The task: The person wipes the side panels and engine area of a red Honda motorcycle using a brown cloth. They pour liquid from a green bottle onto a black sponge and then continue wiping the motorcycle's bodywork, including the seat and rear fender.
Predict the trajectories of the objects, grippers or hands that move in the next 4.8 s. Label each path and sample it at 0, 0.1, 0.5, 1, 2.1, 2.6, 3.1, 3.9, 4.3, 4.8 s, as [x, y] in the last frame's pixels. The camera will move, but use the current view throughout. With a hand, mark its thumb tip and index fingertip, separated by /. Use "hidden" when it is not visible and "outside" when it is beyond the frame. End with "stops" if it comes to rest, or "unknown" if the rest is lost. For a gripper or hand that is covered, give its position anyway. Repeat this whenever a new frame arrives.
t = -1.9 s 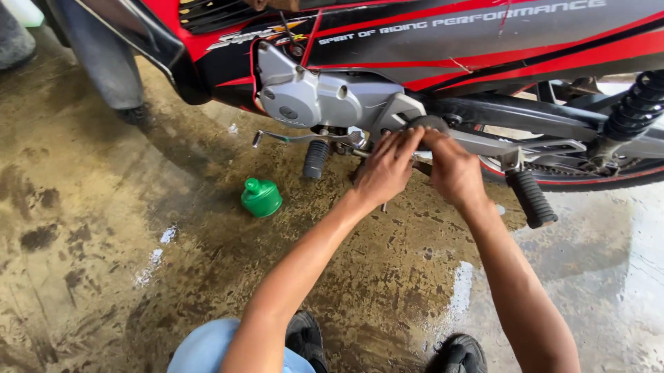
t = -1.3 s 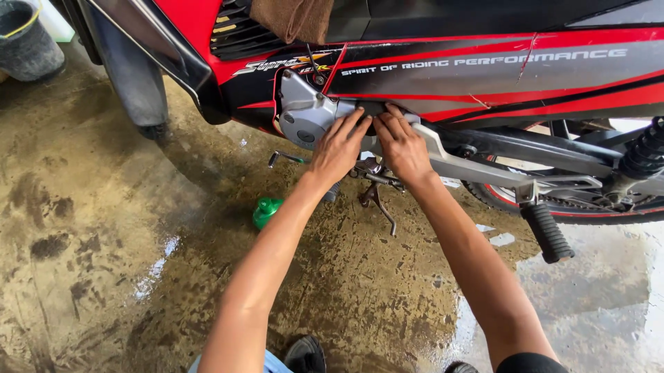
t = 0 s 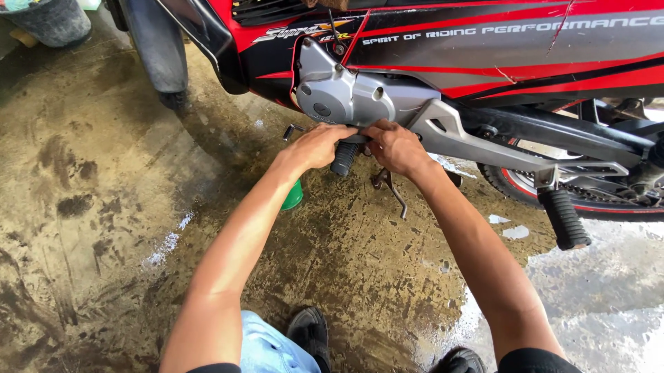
black oval sponge: [355, 138] [355, 135] [352, 129] [338, 126] stops
brown cloth: [327, 4] [327, 4] [327, 4] [327, 4] [424, 43] [430, 101] [486, 121] [483, 125] [526, 79] [495, 15]
left hand: [335, 142]/[356, 131] [332, 140]/[353, 127] [320, 134]/[338, 116] [335, 35]/[315, 20] [420, 82]/[430, 45] [414, 46]/[416, 44] [448, 56]/[433, 35] [528, 109]/[497, 80] [537, 28]/[566, 23] [448, 9]/[495, 1]
right hand: [372, 145]/[364, 135] [373, 146]/[364, 130] [372, 146]/[366, 119] [379, 98]/[384, 64] [432, 61]/[417, 74] [495, 57]/[469, 59] [537, 70]/[510, 53] [522, 75]/[506, 83] [503, 108]/[504, 59] [435, 59]/[470, 4]

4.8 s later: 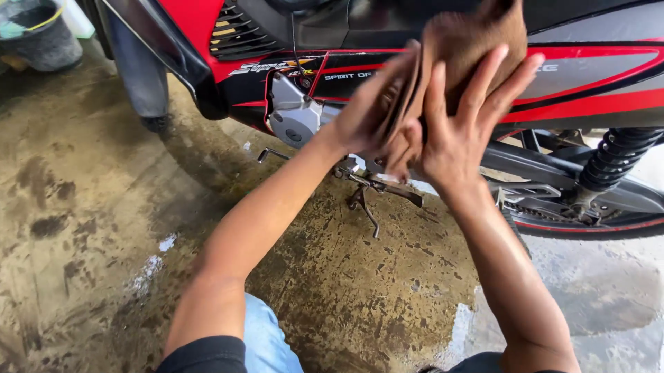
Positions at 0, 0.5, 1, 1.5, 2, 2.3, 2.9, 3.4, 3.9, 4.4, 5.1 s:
brown cloth: [451, 73] [353, 126] [354, 130] [427, 100] [436, 71] [441, 77] [378, 35] [352, 44] [365, 42] [343, 39] [368, 48]
left hand: [408, 69]/[449, 63] [304, 40]/[330, 63] [332, 91]/[302, 41] [390, 118]/[393, 106] [462, 80]/[476, 48] [452, 114]/[464, 72] [398, 47]/[389, 12] [359, 53]/[342, 22] [399, 41]/[375, 7] [378, 30]/[356, 7] [403, 74]/[378, 25]
right hand: [404, 105]/[431, 62] [403, 99]/[398, 100] [401, 139]/[440, 51] [493, 82]/[510, 43] [490, 73]/[492, 65] [480, 88]/[474, 76] [503, 82]/[500, 67] [484, 89]/[481, 73] [489, 83]/[506, 45] [487, 62]/[547, 22] [496, 69]/[552, 22]

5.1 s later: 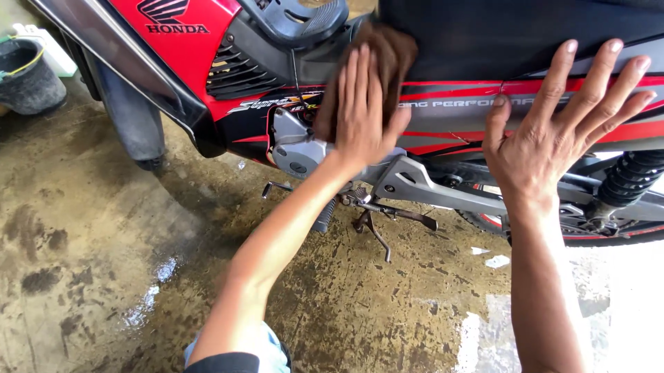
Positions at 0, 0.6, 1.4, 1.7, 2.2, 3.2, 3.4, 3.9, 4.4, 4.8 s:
brown cloth: [368, 78] [355, 62] [365, 47] [377, 57] [444, 63] [379, 85] [328, 91] [359, 92] [375, 75] [374, 86]
left hand: [406, 100]/[376, 54] [404, 63]/[368, 23] [411, 48]/[392, 4] [423, 83]/[404, 29] [471, 122]/[485, 68] [416, 124]/[411, 74] [367, 115]/[346, 72] [367, 125]/[363, 65] [387, 113]/[380, 70] [333, 139]/[311, 81]
right hand: [503, 89]/[561, 44] [498, 86]/[557, 42] [511, 95]/[554, 50] [525, 102]/[555, 52] [589, 124]/[612, 79] [632, 124]/[640, 87] [612, 119]/[619, 88] [471, 120]/[468, 98] [363, 125]/[361, 89] [335, 104]/[337, 62]

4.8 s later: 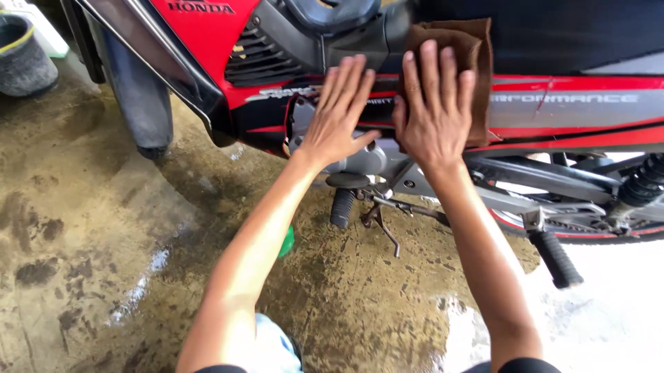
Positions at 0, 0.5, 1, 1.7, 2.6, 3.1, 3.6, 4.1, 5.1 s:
brown cloth: [448, 83] [515, 113] [376, 120] [406, 124] [365, 77] [391, 64] [515, 90] [406, 85] [400, 112]
left hand: [383, 135]/[371, 73] [347, 148]/[325, 68] [341, 152]/[319, 73] [338, 150]/[321, 72] [342, 143]/[312, 71] [344, 139]/[309, 72] [349, 137]/[314, 66] [355, 137]/[310, 66] [367, 145]/[321, 78]
right hand: [399, 99]/[412, 55] [452, 130]/[468, 98] [364, 150]/[340, 134] [391, 159]/[361, 136] [331, 101]/[321, 59] [340, 85]/[355, 40] [459, 108]/[486, 68] [365, 110]/[373, 74] [386, 143]/[358, 123]

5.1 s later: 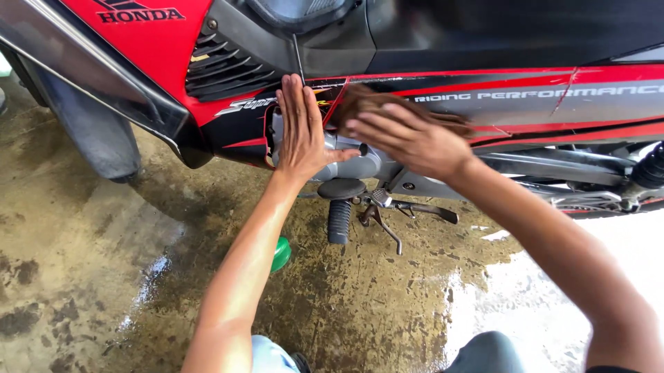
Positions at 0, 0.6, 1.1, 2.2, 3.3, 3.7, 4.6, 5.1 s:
brown cloth: [399, 114] [510, 97] [406, 81] [419, 91] [473, 127] outside outside outside
left hand: [365, 150]/[310, 86] [360, 147]/[307, 84] [362, 144]/[311, 81] [367, 134]/[322, 77] [412, 143]/[389, 89] [430, 149]/[407, 90] [450, 152]/[434, 87] [463, 151]/[450, 79]
right hand: [387, 148]/[356, 130] [487, 130]/[463, 103] [363, 118]/[358, 74] [380, 119]/[378, 87] [447, 147]/[444, 126] [627, 116]/outside [646, 97]/outside [627, 110]/outside

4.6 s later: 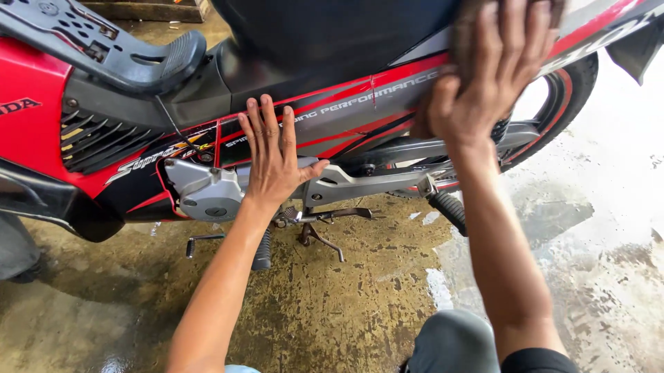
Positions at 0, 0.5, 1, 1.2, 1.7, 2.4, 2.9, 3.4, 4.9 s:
brown cloth: [493, 57] [476, 63] [426, 66] [354, 96] [324, 157] [320, 160] [332, 117] [307, 102] [299, 115]
left hand: [335, 157]/[290, 108] [342, 153]/[298, 99] [343, 150]/[297, 97] [318, 144]/[289, 102] [289, 140]/[296, 121] [266, 127]/[243, 106] [355, 127]/[323, 91] [320, 107]/[288, 66] [337, 122]/[287, 90]
right hand: [445, 71]/[475, 12] [434, 85]/[449, 34] [378, 96]/[392, 51] [322, 139]/[312, 102] [337, 121]/[312, 121] [343, 154]/[329, 151] [398, 87]/[392, 74] [507, 83]/[507, 73] [487, 65]/[534, 15]

